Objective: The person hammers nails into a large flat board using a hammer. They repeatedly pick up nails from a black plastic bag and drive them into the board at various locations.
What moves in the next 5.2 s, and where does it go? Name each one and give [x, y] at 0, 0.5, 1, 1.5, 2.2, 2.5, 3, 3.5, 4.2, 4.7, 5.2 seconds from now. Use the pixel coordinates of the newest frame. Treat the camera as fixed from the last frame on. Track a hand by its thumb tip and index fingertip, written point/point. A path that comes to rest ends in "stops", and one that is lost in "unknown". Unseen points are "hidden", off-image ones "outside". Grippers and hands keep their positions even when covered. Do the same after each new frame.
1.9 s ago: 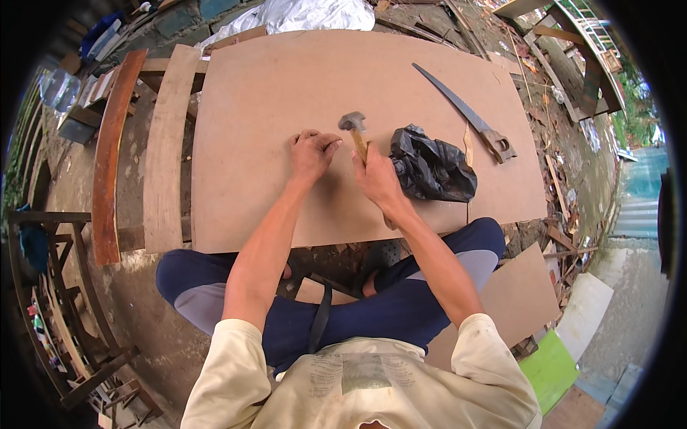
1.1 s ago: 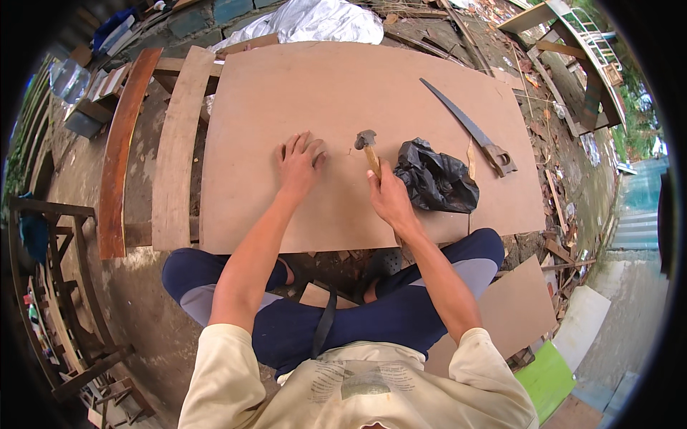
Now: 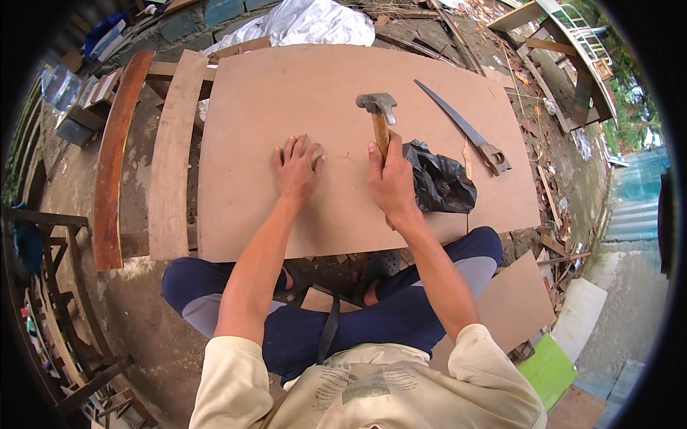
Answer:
claw hammer with wooden handle: [382, 135] [368, 162] [370, 165] [372, 146] [371, 164] [399, 193] [469, 187] [447, 184] stops
small metal nail: hidden hidden hidden hidden hidden hidden hidden hidden hidden [419, 174] [358, 149]
left hand: [320, 158]/[315, 145] [326, 159]/[322, 145] [327, 154]/[323, 142] [319, 159]/[315, 146] [323, 159]/[319, 144] [349, 180]/[348, 156] [443, 179]/[438, 171] [412, 180]/[413, 174] [412, 183]/[408, 180] [422, 175]/[417, 172] [358, 148]/[356, 146]
right hand: [369, 146]/[379, 141] [365, 166]/[376, 167] [366, 170]/[378, 174] [364, 157]/[375, 162] [365, 174]/[379, 182] [393, 199]/[401, 206] [456, 181]/[454, 190] [440, 179]/[443, 185] [438, 177]/[440, 187] [441, 180]/[438, 186] [438, 184]/[437, 189]

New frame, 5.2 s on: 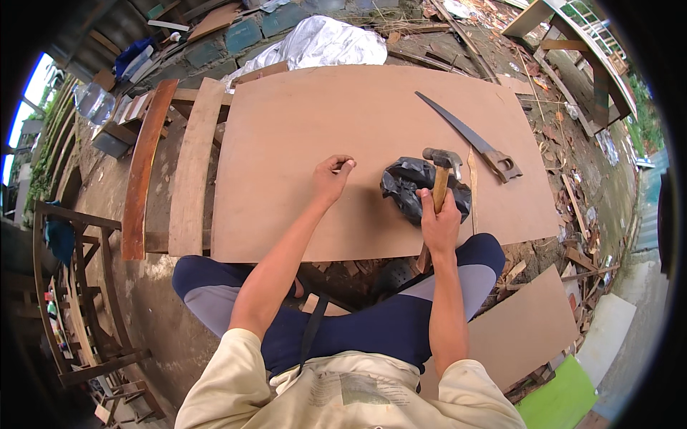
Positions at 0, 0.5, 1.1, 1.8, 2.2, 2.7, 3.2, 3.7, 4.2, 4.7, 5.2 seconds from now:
claw hammer with wooden handle: [439, 191] [377, 207] [383, 211] [360, 145] [362, 134] [360, 137] [359, 140] [363, 145] [359, 110] [360, 129] [365, 146]
small metal nail: [353, 163] [337, 138] [339, 135] [343, 137] stops
left hand: [352, 162]/[351, 160] [337, 140]/[337, 141] [342, 140]/[341, 139] [345, 144]/[345, 143] [343, 142]/[342, 140] [342, 142]/[342, 139] [344, 142]/[343, 140] [344, 144]/[344, 141] [326, 155]/[327, 142] stops
right hand: [424, 189]/[426, 196] [367, 212]/[379, 218] [371, 213]/[381, 221] [354, 151]/[367, 155] [352, 142]/[365, 146] [353, 143]/[364, 146] [353, 145]/[365, 148] [356, 150]/[368, 151] [351, 119]/[361, 112] [354, 138]/[364, 134] [359, 152]/[372, 154]

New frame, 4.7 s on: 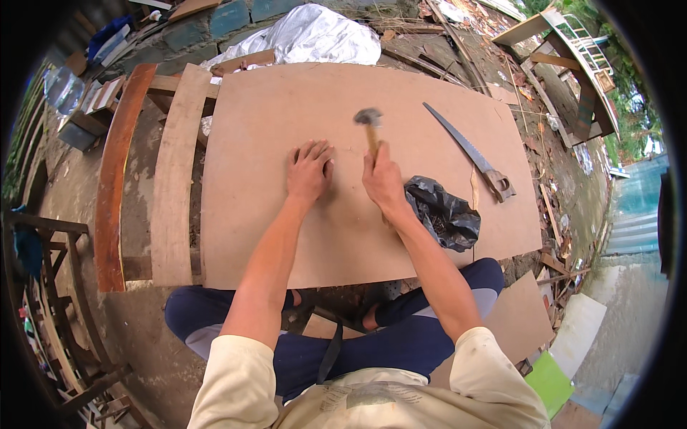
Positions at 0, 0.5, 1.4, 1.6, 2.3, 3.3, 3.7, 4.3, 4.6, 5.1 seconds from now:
claw hammer with wooden handle: [374, 143] [372, 159] [362, 142] [363, 161] [453, 213] [455, 217] [455, 211] [427, 215] [426, 211] [424, 219]
small metal nail: hidden hidden hidden hidden hidden hidden [442, 212] [410, 229] [378, 178] [347, 118]
left hand: [329, 163]/[330, 149] [330, 161]/[331, 146] [321, 163]/[322, 148] [326, 160]/[326, 145] [348, 201]/[342, 173] [418, 212]/[416, 206] [424, 200]/[424, 201] [400, 229]/[400, 223] [370, 179]/[369, 175] [342, 121]/[341, 120]
right hand: [366, 152]/[376, 148] [366, 165]/[377, 167] [357, 156]/[368, 158] [359, 171]/[370, 171] [446, 210]/[441, 224] [442, 215]/[444, 215] [437, 214]/[444, 213] [407, 223]/[416, 222] stops

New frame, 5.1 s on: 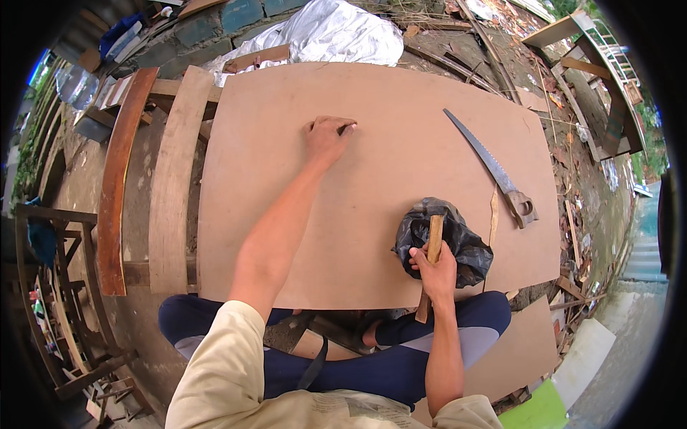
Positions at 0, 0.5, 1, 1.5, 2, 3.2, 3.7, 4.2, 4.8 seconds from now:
claw hammer with wooden handle: [434, 245] [429, 231] [375, 133] [375, 130] [375, 128] [371, 121] [376, 126] [373, 100] [374, 119]
left hand: [352, 128]/[352, 126] [349, 128]/[350, 125] [351, 129]/[352, 126] [352, 128]/[352, 126] [352, 129]/[352, 125] [341, 151]/[337, 132] [343, 152]/[339, 133] [335, 151]/[331, 133] [335, 152]/[331, 133]
right hand: [413, 249]/[423, 252] [414, 234]/[419, 244] [372, 136]/[380, 139] [369, 136]/[378, 141] [366, 136]/[377, 142] [364, 131]/[377, 132] [370, 135]/[382, 136] [361, 115]/[375, 119] [368, 130]/[382, 136]

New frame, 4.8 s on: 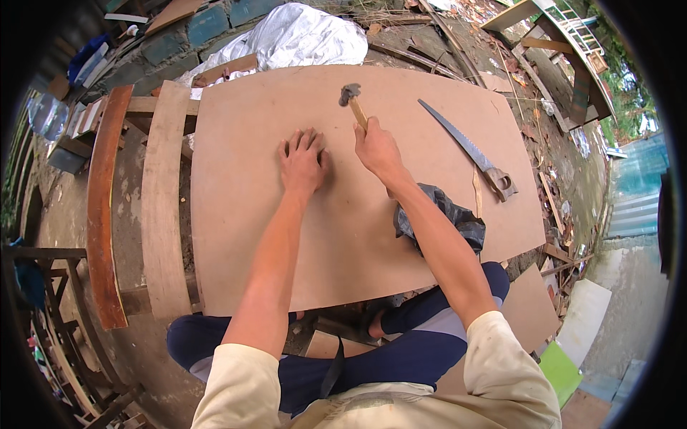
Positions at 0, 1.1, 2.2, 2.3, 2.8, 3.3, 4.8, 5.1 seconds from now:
claw hammer with wooden handle: [360, 117] [382, 215] [442, 211] [451, 207] [466, 208] [456, 205] [460, 201] [463, 201]
left hand: [324, 152]/[317, 134] [335, 179]/[318, 149] [342, 173]/[333, 147] [340, 176]/[332, 148] [338, 182]/[329, 155] [421, 216]/[419, 211] [435, 201]/[433, 199] [431, 195]/[429, 193]
right hand: [356, 127]/[368, 132] [379, 223]/[387, 233] [435, 216]/[439, 231] [442, 210]/[445, 228] [456, 208]/[455, 218] [449, 211]/[453, 215] stops

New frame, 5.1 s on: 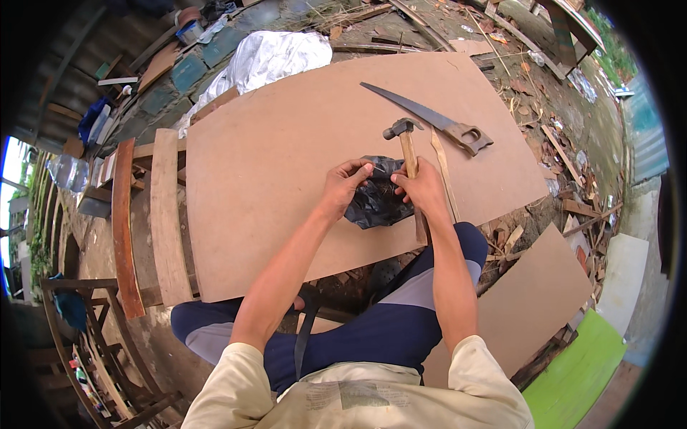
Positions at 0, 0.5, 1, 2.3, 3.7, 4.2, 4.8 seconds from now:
claw hammer with wooden handle: [410, 162] [390, 164] [385, 170] [359, 143] [295, 103] [295, 102] [294, 93]
small metal nail: [380, 171] [373, 177] [297, 122] [282, 103] [284, 107] [283, 104] hidden
left hand: [371, 164]/[373, 164] [371, 183]/[372, 178] [299, 125]/[300, 124] [285, 107]/[285, 107] [286, 112]/[284, 111] [285, 126]/[281, 116] [284, 126]/[280, 116]
right hand: [393, 177]/[402, 175] [382, 177]/[388, 175] [377, 181]/[383, 182] [346, 151]/[357, 157] [290, 107]/[302, 109] [290, 105]/[303, 106] [289, 103]/[301, 103]

